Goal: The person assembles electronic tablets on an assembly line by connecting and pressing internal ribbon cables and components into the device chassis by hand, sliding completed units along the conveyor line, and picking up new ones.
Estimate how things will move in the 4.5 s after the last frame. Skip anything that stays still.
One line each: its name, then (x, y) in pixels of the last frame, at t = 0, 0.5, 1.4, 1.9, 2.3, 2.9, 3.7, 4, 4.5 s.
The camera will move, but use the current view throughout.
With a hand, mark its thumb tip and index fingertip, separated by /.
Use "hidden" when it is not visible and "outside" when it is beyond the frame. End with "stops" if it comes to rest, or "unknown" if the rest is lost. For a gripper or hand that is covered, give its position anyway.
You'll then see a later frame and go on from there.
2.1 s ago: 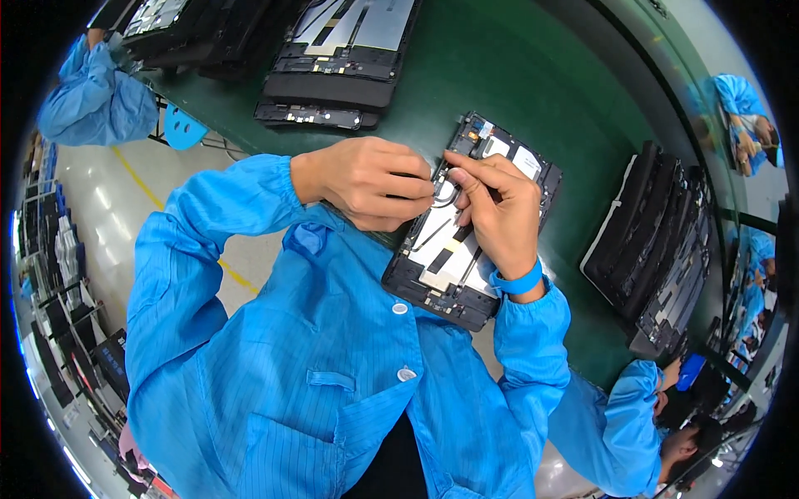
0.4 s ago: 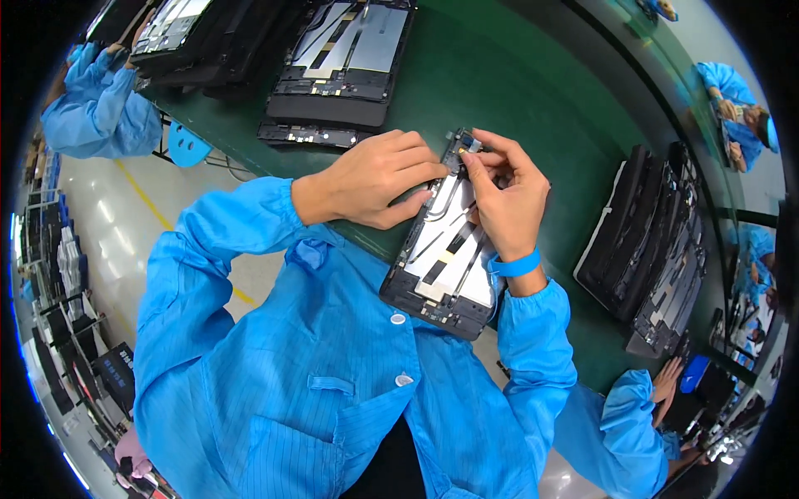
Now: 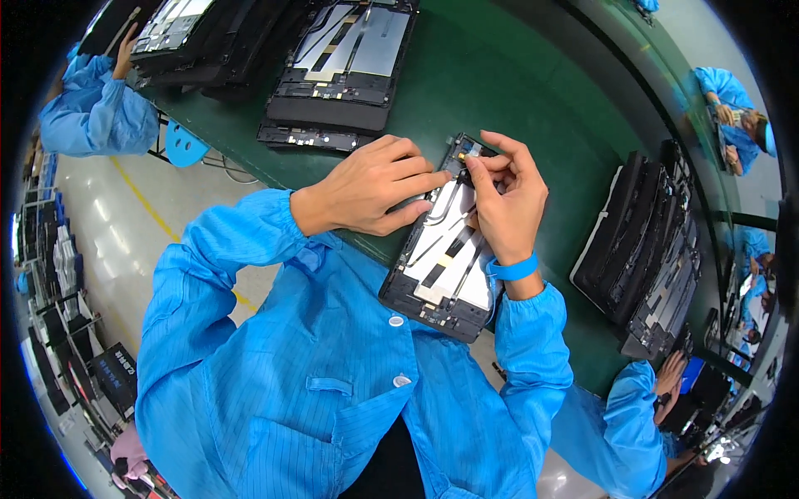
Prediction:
open tablet chassis on black pad: (451, 240) (457, 240) (519, 28) (500, 0) (500, 0) (500, 0) (500, 0) (500, 0) hidden
open tablet chassis on black pad: (345, 56) (345, 56) (345, 56) (345, 56) (349, 44) (460, 242) (454, 255) stops
left hand: (418, 206)/(448, 176) (427, 199)/(453, 177) (475, 45)/(497, 26) (326, 46)/(319, 10) (341, 89)/(300, 58) (413, 230)/(408, 211) (444, 189)/(446, 168) (443, 192)/(444, 169) (440, 193)/(441, 174)
right hand: (470, 162)/(481, 139) (476, 158)/(485, 140) (552, 162)/(566, 148) (525, 140)/(530, 125) (363, 84)/(401, 72) (477, 304)/(497, 308) (495, 181)/(505, 178) (494, 180)/(504, 178) (493, 207)/(501, 201)

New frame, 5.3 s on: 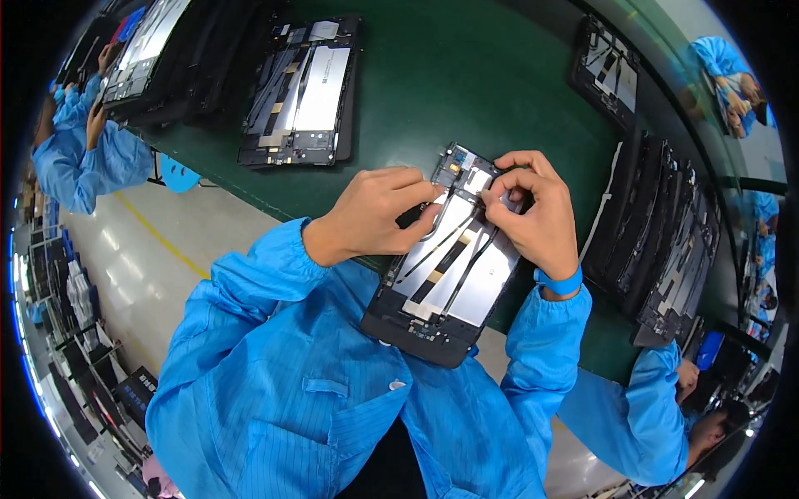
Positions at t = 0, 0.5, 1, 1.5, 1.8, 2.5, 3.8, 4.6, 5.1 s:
left hand: (431, 206)/(437, 194) (426, 230)/(455, 215) (416, 243)/(446, 230) (416, 239)/(435, 222) (422, 239)/(423, 224) (457, 219)/(464, 188) (482, 282)/(498, 260) (492, 264)/(504, 233) (487, 256)/(510, 231)
right hand: (490, 202)/(498, 197) (490, 194)/(498, 190) (488, 204)/(495, 195) (486, 222)/(493, 212) (486, 223)/(493, 212) (517, 229)/(524, 227) (525, 238)/(535, 199) (523, 237)/(536, 199) (516, 194)/(532, 176)

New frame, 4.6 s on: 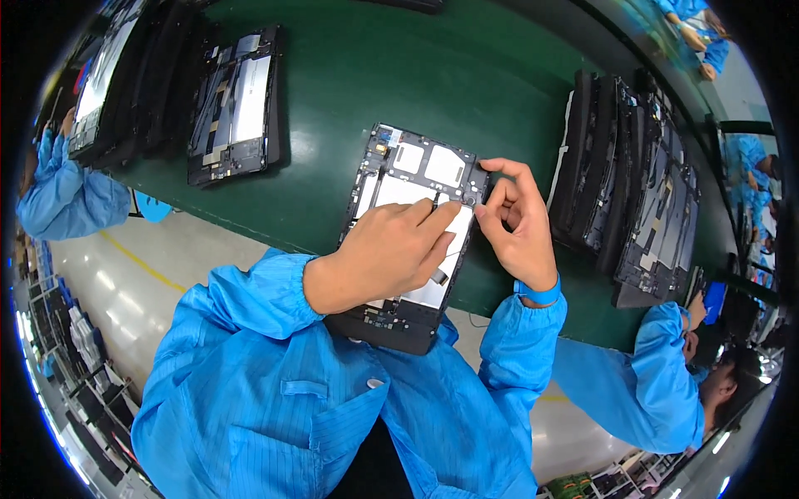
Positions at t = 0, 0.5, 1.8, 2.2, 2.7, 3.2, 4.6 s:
left hand: (444, 241)/(451, 206) (438, 234)/(456, 204) (434, 224)/(454, 205) (435, 225)/(452, 208) (359, 162)/(381, 162) (334, 265)/(341, 250) (337, 276)/(343, 250)
right hand: (476, 208)/(483, 166) (459, 164)/(474, 142) (466, 206)/(467, 147) (467, 206)/(469, 148) (484, 179)/(510, 135) (384, 237)/(384, 226) (412, 211)/(396, 191)

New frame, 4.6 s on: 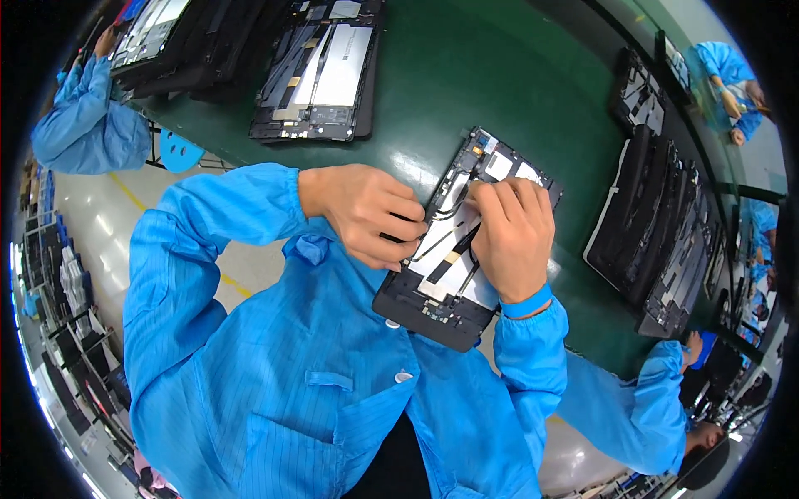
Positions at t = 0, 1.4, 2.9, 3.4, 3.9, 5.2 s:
open tablet chassis on black pad: (466, 241) (469, 241) (465, 242) (484, 203) (466, 67) outside
open tablet chassis on black pad: (639, 94) (639, 94) (639, 94) (639, 94) outside (298, 75)
left hand: (396, 264)/(408, 239) (413, 232)/(421, 214) (437, 215)/(460, 171) (419, 295)/(463, 240) (416, 161)/(449, 99) unknown
right hand: (482, 215)/(476, 194) (476, 190)/(482, 185) (481, 161)/(491, 157) (515, 90)/(531, 58) (541, 33)/outside (291, 189)/(265, 153)

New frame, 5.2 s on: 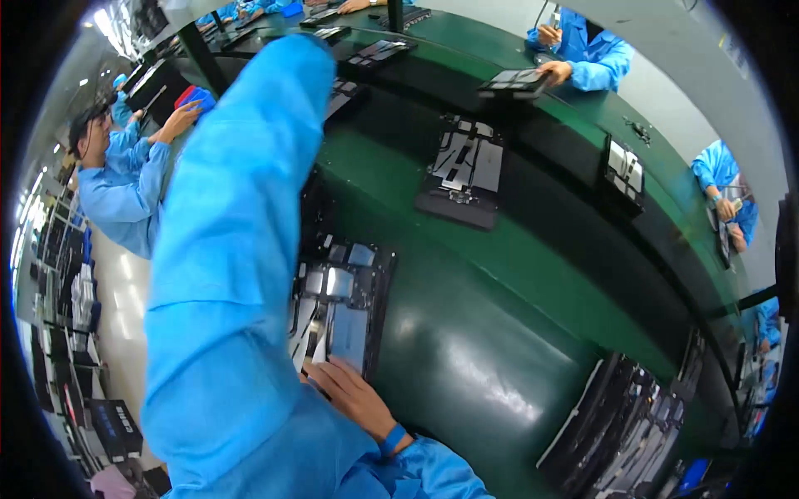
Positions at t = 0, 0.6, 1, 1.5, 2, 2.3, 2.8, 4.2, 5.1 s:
open tablet chassis on black pad: (335, 324) (355, 317) (350, 326) (335, 326) stops
open tablet chassis on black pad: (341, 97) (331, 108) (348, 83) (450, 152) (461, 449) stops
left hand: (319, 51)/(314, 46) (323, 124)/(298, 128) (340, 82)/(328, 89) (432, 103)/(419, 121) (442, 444)/(429, 420) (433, 404)/(413, 404) (444, 407)/(435, 401) (445, 408)/(439, 401) (437, 415)/(448, 409)
right hand: (320, 398)/(303, 368) (359, 391)/(345, 367) (352, 403)/(341, 379) (408, 415)/(400, 397) (503, 406)/(503, 384) (491, 407)/(498, 400) (496, 391)/(500, 390) (485, 413)/(493, 412) (478, 427)/(486, 423)

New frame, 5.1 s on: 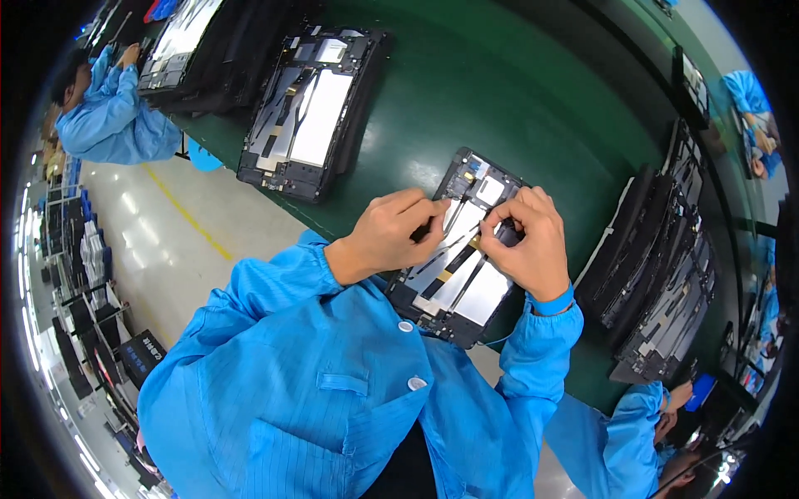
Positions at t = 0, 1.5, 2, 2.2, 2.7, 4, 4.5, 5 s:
left hand: (436, 216)/(449, 205) (444, 219)/(453, 200) (459, 199)/(468, 171) (463, 207)/(475, 166) (488, 242)/(502, 167) (482, 269)/(515, 246) stops
right hand: (488, 233)/(496, 227) (487, 236)/(495, 231) (516, 239)/(523, 238) (524, 236)/(530, 239) (528, 242)/(535, 243) (524, 249)/(532, 248) stops

